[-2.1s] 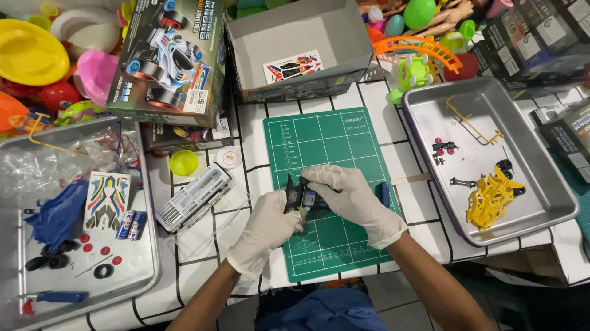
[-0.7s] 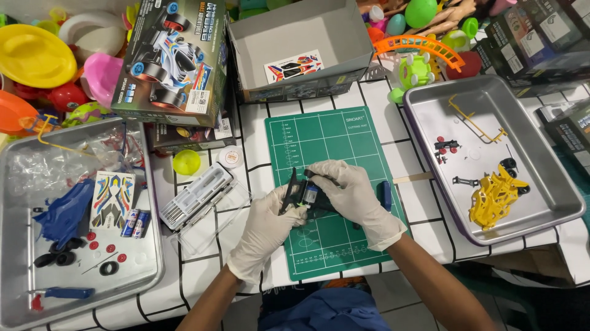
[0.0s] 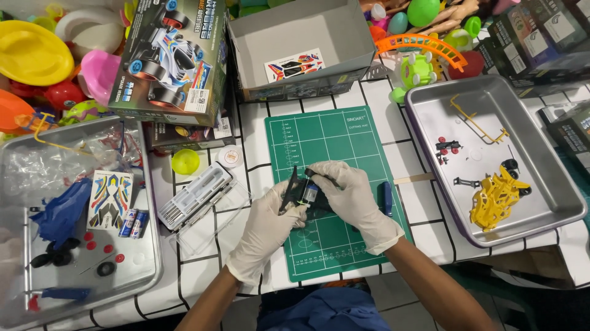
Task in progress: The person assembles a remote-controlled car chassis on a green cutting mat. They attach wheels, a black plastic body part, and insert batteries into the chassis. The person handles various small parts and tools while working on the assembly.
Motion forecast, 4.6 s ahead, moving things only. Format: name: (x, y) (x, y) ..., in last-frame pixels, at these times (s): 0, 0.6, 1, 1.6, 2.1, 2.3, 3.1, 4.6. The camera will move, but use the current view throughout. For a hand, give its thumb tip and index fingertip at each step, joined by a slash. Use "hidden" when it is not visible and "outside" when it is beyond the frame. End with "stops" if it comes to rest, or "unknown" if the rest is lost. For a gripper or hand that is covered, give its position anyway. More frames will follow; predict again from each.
black toy car chassis: (315, 197) (316, 195) (316, 194) (316, 194) (315, 194) (317, 194) (316, 194) (338, 206)
black toy wheel: (309, 172) (314, 169) (313, 169) (312, 170) (311, 169) (313, 169) (311, 170) (318, 186)
black toy wheel: (525, 191) (525, 191) (525, 191) (525, 191) (525, 191) (525, 191) (525, 191) (546, 185)
left hand: (309, 206)/(302, 181) (306, 208)/(302, 187) (308, 209)/(303, 196) (307, 209)/(306, 208) (307, 211)/(306, 208) (307, 212)/(306, 204) (307, 213)/(306, 207) (294, 214)/(280, 207)
right hand: (314, 177)/(311, 167) (318, 174)/(315, 164) (318, 176)/(314, 165) (316, 175)/(314, 164) (317, 175)/(314, 165) (318, 175)/(314, 167) (317, 175)/(312, 164) (531, 192)/(525, 182)

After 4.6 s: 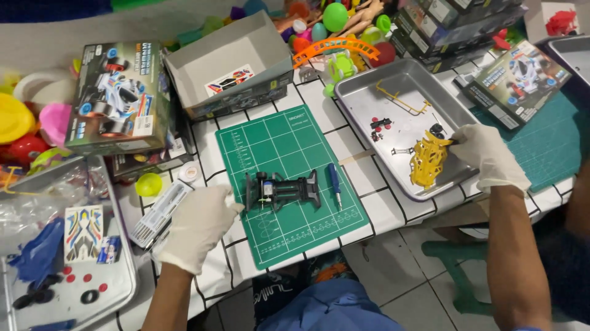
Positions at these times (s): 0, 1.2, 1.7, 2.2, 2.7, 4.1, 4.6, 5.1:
black toy car chassis: (283, 190) (272, 201) (269, 196) (270, 196) stops
black toy wheel: (262, 177) hidden (274, 210) (281, 213) (285, 213) hidden (284, 213) (284, 212)
black toy wheel: (457, 138) (309, 189) (288, 170) (280, 166) (280, 165) (278, 170) stops
left hand: (243, 203)/(233, 202) (258, 217)/(289, 174) (274, 215)/(274, 168) (282, 215)/(282, 172) (279, 222)/(278, 176) (283, 220)/(279, 179) (281, 220)/(279, 179) (286, 218)/(280, 179)
right hand: (455, 148)/(451, 141) (319, 192)/(317, 185) (299, 175)/(296, 166) (294, 171)/(288, 166) (293, 172)/(289, 166) (284, 207)/(282, 173) (285, 222)/(281, 169) (288, 222)/(281, 174)

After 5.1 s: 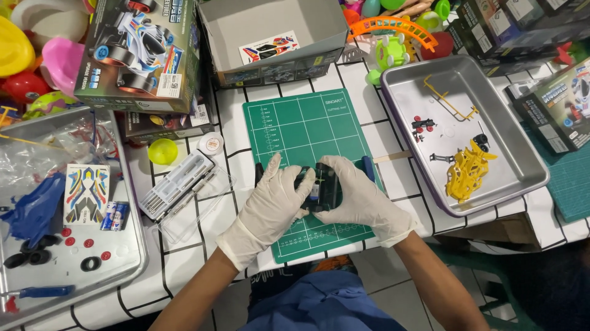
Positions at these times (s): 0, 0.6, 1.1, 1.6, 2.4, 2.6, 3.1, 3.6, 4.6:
black toy car chassis: (308, 189) (309, 190) (308, 188) (309, 189) (305, 189) (298, 189) (294, 194) (298, 211) (289, 212)
left hand: (312, 212)/(315, 171) (306, 213)/(315, 171) (304, 214)/(312, 170) (302, 215)/(312, 169) (311, 234)/(296, 181) (314, 276)/(296, 223) (282, 273)/(254, 235) (292, 224)/(263, 192) (272, 230)/(244, 208)
right hand: (318, 220)/(317, 166) (317, 219)/(315, 170) (312, 218)/(312, 164) (312, 219)/(311, 169) (312, 213)/(318, 182) (315, 216)/(319, 171) (315, 219)/(315, 180) (323, 222)/(309, 178) (313, 220)/(296, 181)

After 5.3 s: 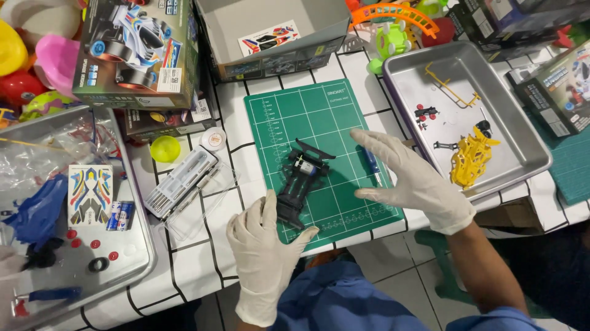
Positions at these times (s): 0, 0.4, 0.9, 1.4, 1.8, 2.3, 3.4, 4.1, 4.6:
black toy car chassis: (299, 184) (301, 187) (310, 192) (315, 196) (318, 184) (313, 179) (323, 181) stops
black toy wheel: (324, 170) (320, 170) (337, 173) (343, 183) (347, 171) (336, 168) (351, 188) stops
black toy wheel: (295, 156) (289, 160) (299, 165) (300, 172) (310, 151) (307, 152) (338, 157) stops
left hand: (320, 229)/(270, 192) (323, 230)/(277, 203) (324, 235)/(289, 205) (338, 245)/(291, 201) (322, 237)/(281, 205) (343, 234)/(291, 193) (307, 214)/(293, 171) (309, 222)/(290, 179) (324, 227)/(310, 189)
right hand: (357, 198)/(355, 133) (391, 192)/(391, 165) (347, 165)/(340, 157) (354, 175)/(354, 167) (356, 158)/(349, 155) (464, 130)/(457, 119) (446, 127)/(435, 123) (428, 124)/(415, 125) (464, 123)/(464, 121)

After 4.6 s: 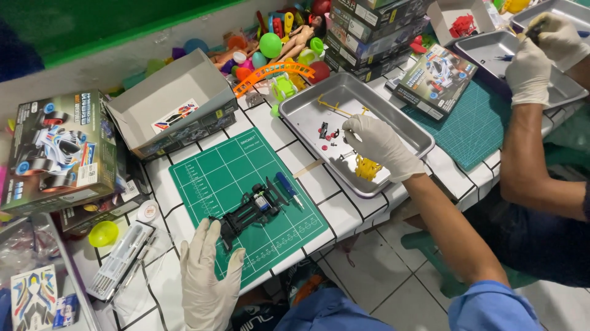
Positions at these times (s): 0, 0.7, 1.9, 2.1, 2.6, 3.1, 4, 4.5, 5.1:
black toy car chassis: (248, 212) (248, 212) (248, 212) (247, 211) (252, 212) (251, 214) (257, 232) (258, 234) (253, 233)
black toy wheel: (273, 211) (273, 211) (273, 211) (276, 209) (282, 207) (281, 208) (264, 255) (260, 258) (257, 259)
black toy wheel: (258, 189) (258, 189) (258, 189) (258, 188) (263, 187) (262, 187) (284, 231) (282, 235) (280, 235)
tiny metal bushing: hidden hidden (248, 239) (238, 226) (234, 221) (236, 224) (227, 220) (229, 219) hidden
left hand: (243, 253)/(215, 224) (262, 250)/(250, 233) (239, 259)/(242, 244) (233, 250)/(210, 219) (242, 248)/(223, 223) (239, 249)/(223, 224) (218, 226)/(227, 216) (219, 224)/(229, 212) (219, 220)/(226, 208)
right hand: (348, 133)/(347, 131) (290, 220)/(289, 217) (256, 238)/(257, 241) (244, 227)/(243, 231) (241, 222)/(240, 227) (243, 228)/(239, 227) (244, 219)/(237, 220) (236, 221)/(234, 221) (238, 214)/(231, 214)

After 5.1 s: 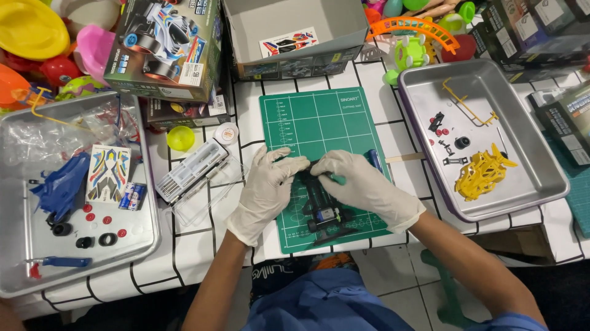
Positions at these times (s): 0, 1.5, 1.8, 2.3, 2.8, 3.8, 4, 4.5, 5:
tiny metal bushing: hidden hidden hidden hidden (432, 154) (324, 182) (323, 186) (330, 169) (320, 174)
left hand: (294, 174)/(307, 166) (301, 187)/(316, 176) (296, 220)/(305, 203) (276, 266)/(281, 243) (300, 226)/(302, 208) (321, 186)/(325, 193) (322, 191)/(332, 192) (307, 179)/(308, 179) (296, 179)/(296, 161)
right hand: (320, 178)/(313, 175) (526, 175)/(521, 158) (472, 163)/(468, 153) (454, 146)/(450, 149) (432, 165)/(434, 150) (331, 192)/(332, 181) (326, 193)/(330, 193) (338, 174)/(341, 168) (322, 178)/(322, 170)

